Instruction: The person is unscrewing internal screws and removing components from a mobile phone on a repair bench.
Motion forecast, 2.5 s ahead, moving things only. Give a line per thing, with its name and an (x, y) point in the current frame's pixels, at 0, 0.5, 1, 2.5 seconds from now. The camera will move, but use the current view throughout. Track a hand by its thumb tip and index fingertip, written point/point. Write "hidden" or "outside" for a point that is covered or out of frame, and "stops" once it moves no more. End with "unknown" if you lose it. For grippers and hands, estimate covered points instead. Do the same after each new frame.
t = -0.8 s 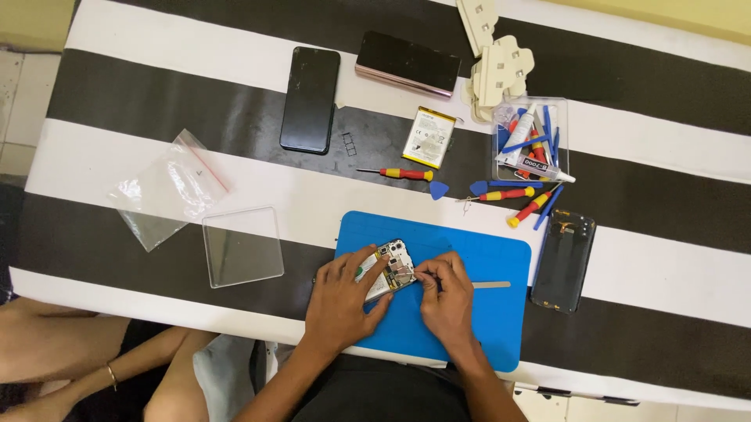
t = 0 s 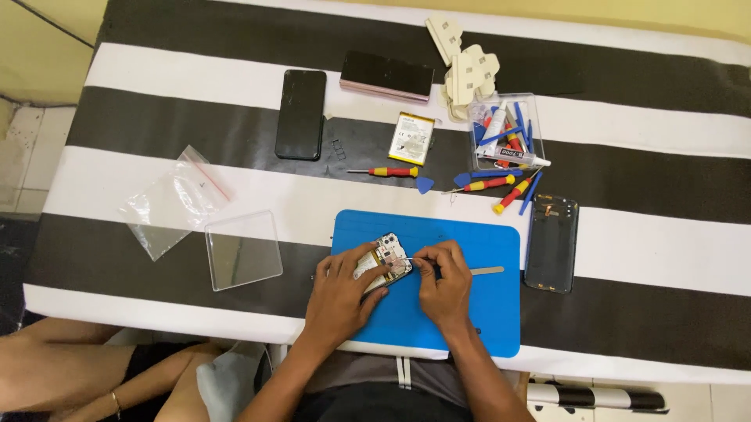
small thin metal pin tool: (411, 259) (414, 259) (412, 259) (439, 269)
left hand: (385, 288)/(387, 269) (386, 289)/(392, 271) (385, 288)/(390, 267) (379, 281)/(373, 253)
right hand: (419, 252)/(416, 262) (424, 256)/(422, 257) (419, 257)/(418, 257) (451, 271)/(449, 267)

